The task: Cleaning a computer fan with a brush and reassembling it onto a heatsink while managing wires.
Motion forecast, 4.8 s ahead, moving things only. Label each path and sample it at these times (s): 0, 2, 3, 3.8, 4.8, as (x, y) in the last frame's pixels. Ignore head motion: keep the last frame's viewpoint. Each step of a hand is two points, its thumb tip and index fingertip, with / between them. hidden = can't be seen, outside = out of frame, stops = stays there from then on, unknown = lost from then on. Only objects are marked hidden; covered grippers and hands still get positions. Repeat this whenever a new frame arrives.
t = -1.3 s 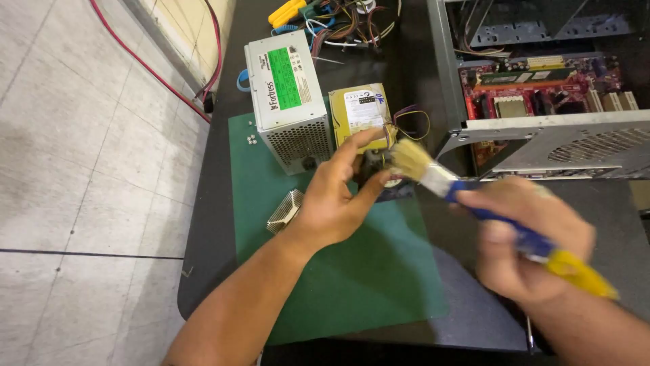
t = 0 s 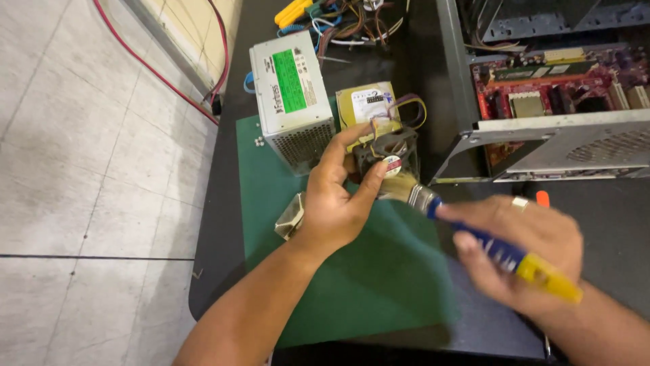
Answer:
black computer fan with wires: (388, 161) (382, 242) (381, 233) (392, 237) (384, 231)
blue and yellow paintbrush: (477, 238) (622, 232) (609, 226) (605, 221) (550, 220)
left hand: (384, 166)/(373, 127) (389, 239)/(400, 222) (375, 272)/(375, 212) (385, 282)/(389, 226) (331, 241)/(285, 206)
right hand: (456, 243)/(445, 224) outside/(638, 224) outside/(612, 217) outside/(609, 214) (619, 193)/(626, 204)

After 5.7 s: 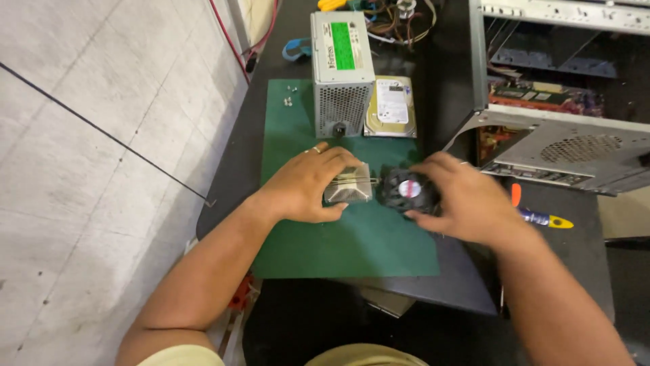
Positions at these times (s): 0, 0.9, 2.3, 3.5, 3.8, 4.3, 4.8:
black computer fan with wires: (409, 189) (408, 201) (392, 200) (391, 201) (390, 200) (395, 201) (441, 160)
finned aluminium heatsink: (348, 184) (379, 205) (370, 208) (370, 206) (369, 205) (372, 205) (392, 209)
left hand: (343, 209)/(358, 164) (366, 233)/(375, 183) (360, 201)/(359, 198) stops
right hand: (412, 221)/(413, 172) (411, 233)/(413, 175) (396, 230)/(396, 178) (394, 233)/(395, 179) (391, 230)/(393, 178) (396, 232)/(399, 180) (443, 185)/(451, 145)

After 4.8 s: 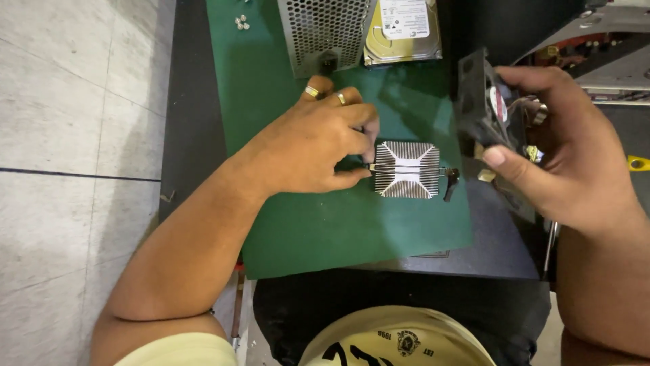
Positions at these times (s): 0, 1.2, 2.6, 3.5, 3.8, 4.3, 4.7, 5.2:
black computer fan with wires: (487, 106) (482, 109) (492, 121) (433, 151) (439, 152) (437, 152) (439, 151) (441, 147)
finned aluminium heatsink: (406, 170) (419, 148) (414, 141) (397, 153) (394, 150) stops
left hand: (364, 174)/(363, 161) (403, 186)/(401, 115) (404, 179)/(400, 109) (402, 190)/(414, 116) (406, 188)/(417, 113) (407, 191)/(417, 112) (409, 191)/(417, 112) (411, 189)/(411, 112)
right hand: (490, 145)/(502, 76) (498, 139)/(474, 92) (503, 166)/(493, 95) (434, 197)/(445, 106) (436, 198)/(448, 108) (436, 200)/(447, 106) (437, 199)/(450, 108) (439, 193)/(448, 105)

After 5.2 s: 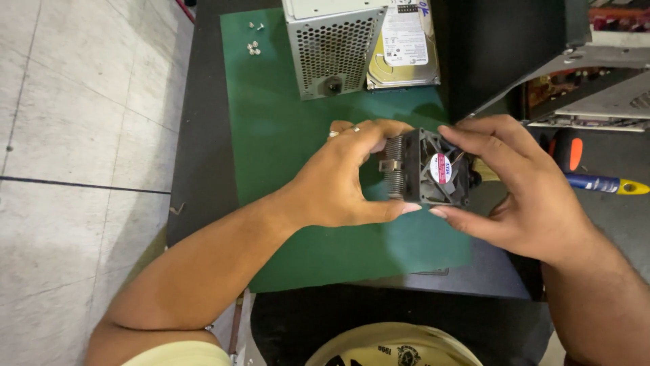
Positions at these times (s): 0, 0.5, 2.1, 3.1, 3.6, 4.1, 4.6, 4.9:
black computer fan with wires: (440, 169) (450, 160) (558, 124) (467, 168) (432, 182) (432, 177) (436, 173) (455, 181)
finned aluminium heatsink: (396, 168) (409, 177) (421, 164) (394, 163) (382, 151) (390, 162) (396, 167) (400, 171)
left hand: (411, 207)/(412, 135) (412, 213)/(418, 143) (404, 198)/(419, 127) (396, 200)/(395, 137) (395, 169)/(406, 131) (385, 158)/(416, 132) (394, 166)/(417, 137) (396, 168)/(415, 139)
right hand: (439, 212)/(446, 130) (460, 195)/(447, 129) outside/(553, 87) (489, 131)/(434, 145) (463, 150)/(438, 168) (461, 143)/(447, 160) (459, 137)/(440, 150) (471, 133)/(453, 164)

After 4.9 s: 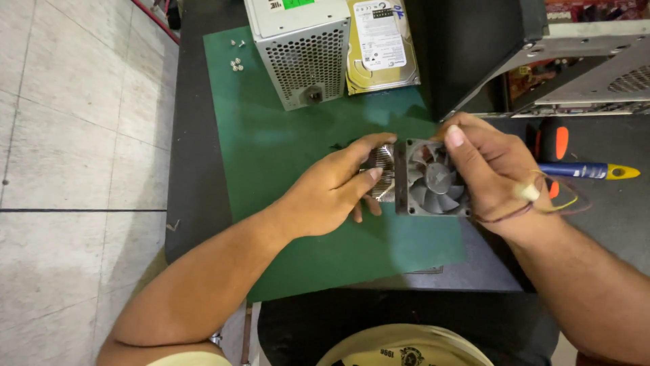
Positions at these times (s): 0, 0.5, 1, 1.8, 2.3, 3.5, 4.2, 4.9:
black computer fan with wires: (437, 179) (412, 180) (410, 182) (401, 185) (393, 179) (366, 165) (380, 170) (384, 178)
finned aluminium heatsink: (383, 173) (376, 177) (373, 171) (382, 162) (374, 152) (407, 165) (393, 200) (386, 212)
left hand: (377, 171)/(396, 140) (372, 167)/(398, 150) (396, 184)/(396, 150) (401, 196)/(393, 157) (388, 184)/(381, 150) (367, 164)/(376, 141) (377, 163)/(389, 161) (379, 170)/(385, 177)
right hand: (448, 130)/(434, 162) (424, 137)/(409, 145) (427, 142)/(418, 142) (415, 169)/(405, 145) (416, 232)/(413, 135) (452, 209)/(450, 187) (426, 191)/(437, 182) (429, 204)/(429, 195)

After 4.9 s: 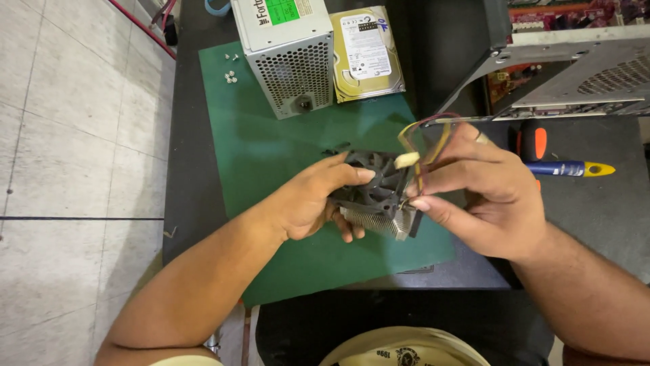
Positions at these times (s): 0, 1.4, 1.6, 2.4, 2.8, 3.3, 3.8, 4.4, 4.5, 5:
black computer fan with wires: (374, 180) (376, 186) (370, 193) (355, 190) (355, 193) (357, 192) (362, 179) (363, 178) (363, 175) (416, 160)
finned aluminium heatsink: (378, 213) (362, 232) (357, 238) (351, 231) (361, 226) (365, 184) (372, 200) (377, 171) (377, 169) (363, 185)
left hand: (369, 173)/(376, 180) (366, 172)/(386, 203) (366, 183)/(387, 184) (346, 186)/(347, 179) (347, 194)/(344, 176) (358, 200)/(339, 182) (363, 185)/(343, 168) (370, 189)/(345, 164) (371, 186)/(345, 163) (364, 156)/(358, 161)
right hand: (415, 203)/(415, 195) (427, 209)/(430, 200) (427, 228)/(430, 220) (436, 197)/(448, 200) (449, 200)/(459, 175) (407, 199)/(409, 189) (414, 176)/(410, 178) (424, 174)/(415, 173) (424, 172)/(418, 171) (468, 129)/(460, 139)

